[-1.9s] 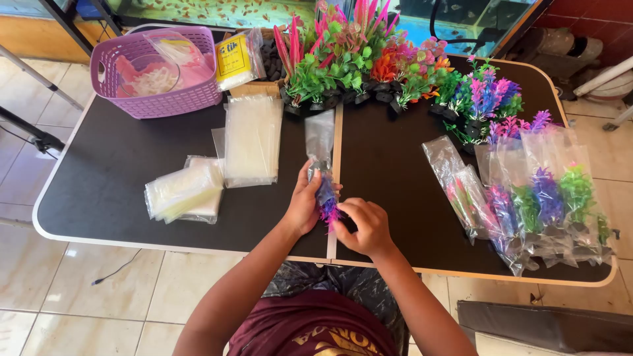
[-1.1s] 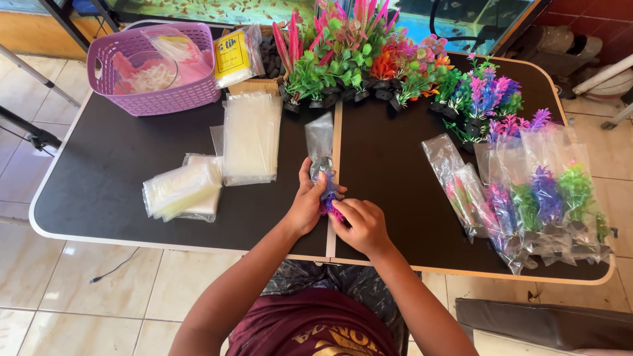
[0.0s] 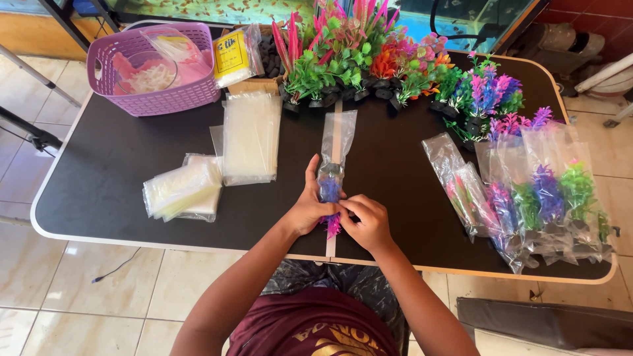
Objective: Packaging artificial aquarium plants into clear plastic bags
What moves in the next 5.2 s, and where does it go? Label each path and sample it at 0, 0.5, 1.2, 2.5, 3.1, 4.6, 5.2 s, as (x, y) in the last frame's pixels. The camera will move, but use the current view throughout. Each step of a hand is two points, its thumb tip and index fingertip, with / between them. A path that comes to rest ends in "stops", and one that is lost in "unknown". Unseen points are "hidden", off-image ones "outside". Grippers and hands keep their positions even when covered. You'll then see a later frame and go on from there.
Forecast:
clear plastic bag: (334, 157) (326, 155) (329, 157) (328, 158) (327, 157) (321, 152) (320, 152)
left hand: (342, 211)/(315, 160) (342, 206)/(311, 159) (330, 182)/(317, 156) (336, 185)/(316, 155) stops
right hand: (340, 204)/(338, 201) (346, 199)/(342, 199) (342, 204)/(341, 203) (349, 200)/(348, 199) (353, 200)/(346, 198) (338, 202)/(338, 199) (342, 201)/(338, 201)

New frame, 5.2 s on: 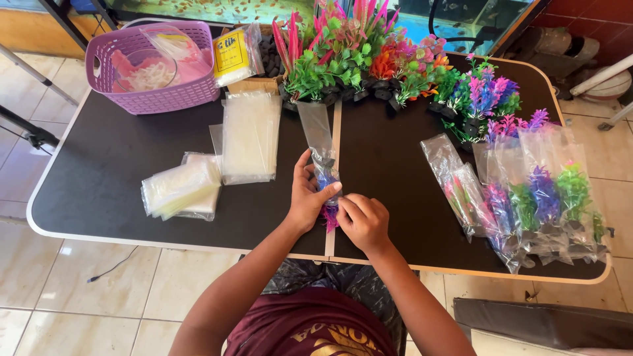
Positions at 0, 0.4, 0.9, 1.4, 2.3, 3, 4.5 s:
clear plastic bag: (320, 151) (319, 152) (319, 156) (313, 158) (301, 154) (309, 154) (336, 159)
left hand: (338, 185)/(307, 152) (337, 184)/(306, 153) (340, 188)/(307, 153) (336, 184)/(303, 154) (316, 171)/(304, 153) (332, 180)/(311, 159) (338, 211)/(317, 165)
right hand: (342, 200)/(338, 201) (344, 202)/(342, 202) (340, 201)/(338, 200) (349, 199)/(343, 199) (328, 207)/(344, 182) (336, 201)/(337, 194) (340, 202)/(342, 198)

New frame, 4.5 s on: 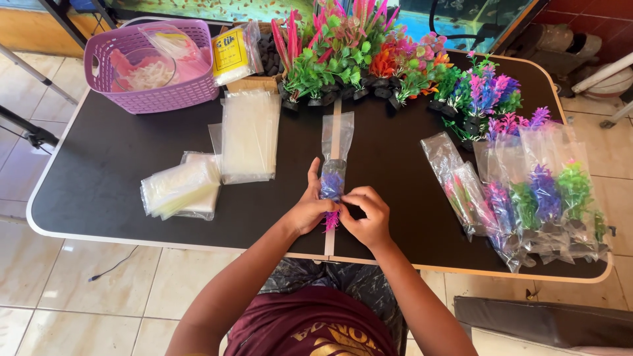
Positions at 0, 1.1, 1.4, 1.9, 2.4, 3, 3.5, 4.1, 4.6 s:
blue and pink artificial plant: (332, 191) (334, 185) (334, 184) (337, 183) (338, 181) (341, 174) (344, 179) stops
clear plastic bag: (335, 158) (329, 148) (329, 148) (334, 148) (339, 151) (330, 148) stops
left hand: (338, 211)/(317, 164) (343, 199)/(318, 155) (344, 197)/(319, 153) (340, 200)/(324, 156) (341, 196)/(320, 155) (333, 181)/(328, 176) (345, 193)/(340, 179) (341, 186)/(342, 183) (348, 195)/(336, 170)
right hand: (340, 201)/(341, 197) (349, 203)/(351, 206) (355, 196)/(350, 196) (348, 194)/(345, 192) (349, 197)/(347, 197) (352, 194)/(356, 181) (358, 191)/(358, 186) stops

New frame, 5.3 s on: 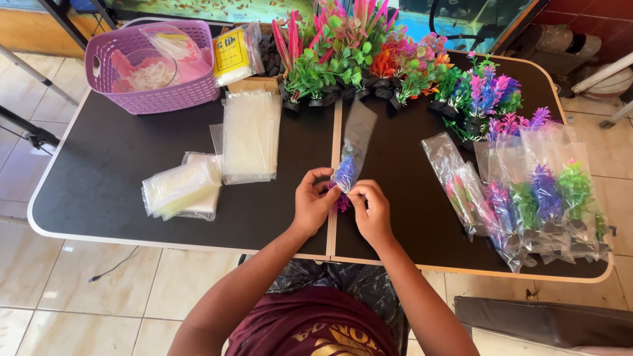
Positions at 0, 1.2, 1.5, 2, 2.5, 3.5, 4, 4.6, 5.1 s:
blue and pink artificial plant: (344, 177) (348, 174) (349, 175) (358, 174) (351, 172) (360, 169) (346, 168) (354, 173) (351, 170)
clear plastic bag: (353, 147) (333, 148) (335, 150) (349, 153) (346, 151) (371, 151) (360, 146) (371, 150) (368, 156)
left hand: (339, 187)/(330, 171) (347, 190)/(343, 182) (342, 187)/(341, 185) (353, 194)/(351, 194) (343, 187)/(341, 182) (343, 187)/(342, 171) (338, 183)/(335, 167) (350, 194)/(343, 170) (343, 187)/(336, 173)
right hand: (350, 190)/(351, 193) (353, 195)/(364, 182) (351, 193)/(362, 184) (362, 186)/(372, 187) (360, 187)/(366, 183) (355, 191)/(357, 200) (352, 199)/(354, 196) (357, 191)/(356, 187) (348, 194)/(345, 197)

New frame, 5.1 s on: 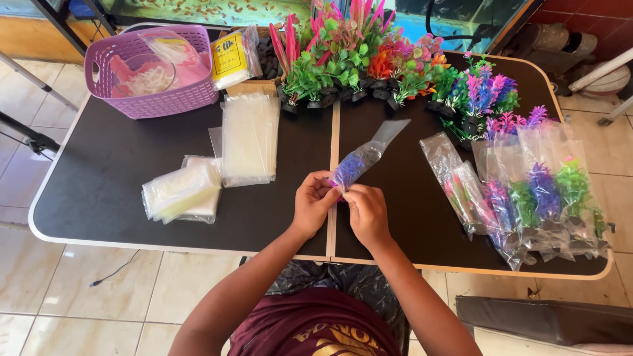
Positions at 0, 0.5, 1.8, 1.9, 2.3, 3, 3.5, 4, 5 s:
clear plastic bag: (366, 155) (349, 152) (340, 150) (343, 152) (342, 156) (334, 158) (344, 155) (338, 156) (325, 160)
left hand: (341, 187)/(334, 173) (344, 188)/(332, 183) (342, 186)/(333, 187) (343, 188)/(334, 188) (343, 188)/(333, 188) (334, 187)/(333, 184) (341, 190)/(340, 190) (335, 185)/(336, 185) (349, 196)/(350, 194)
right hand: (346, 193)/(343, 196) (343, 195)/(350, 194) (349, 188)/(354, 193) (352, 189)/(353, 196) (355, 190)/(352, 193) (357, 189)/(355, 188) (351, 191)/(355, 193) (344, 196)/(354, 184) (351, 191)/(360, 192)

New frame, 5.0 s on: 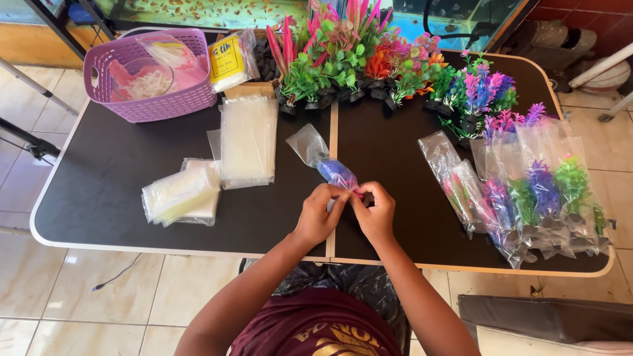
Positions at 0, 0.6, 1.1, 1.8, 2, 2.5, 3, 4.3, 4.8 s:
blue and pink artificial plant: (337, 175) (334, 175) (338, 180) (335, 169) (336, 170) (337, 174) (332, 180) (330, 177) (325, 182)
clear plastic bag: (322, 160) (316, 164) (325, 168) (328, 160) (328, 161) (328, 168) (329, 173) (323, 168) (319, 173)
left hand: (347, 195)/(348, 194) (349, 198)/(348, 198) (358, 208)/(354, 211) (345, 194)/(343, 190) (340, 194)/(341, 190) (330, 192)/(332, 186) (309, 165)/(304, 161) (338, 192)/(316, 155) (316, 167)/(320, 161)
right hand: (350, 190)/(358, 192) (352, 192)/(356, 189) (349, 191)/(359, 200) (356, 188)/(353, 188) (356, 194)/(355, 187) (367, 193)/(359, 185) (336, 209)/(352, 207) (341, 200)/(344, 193) (338, 197)/(341, 179)

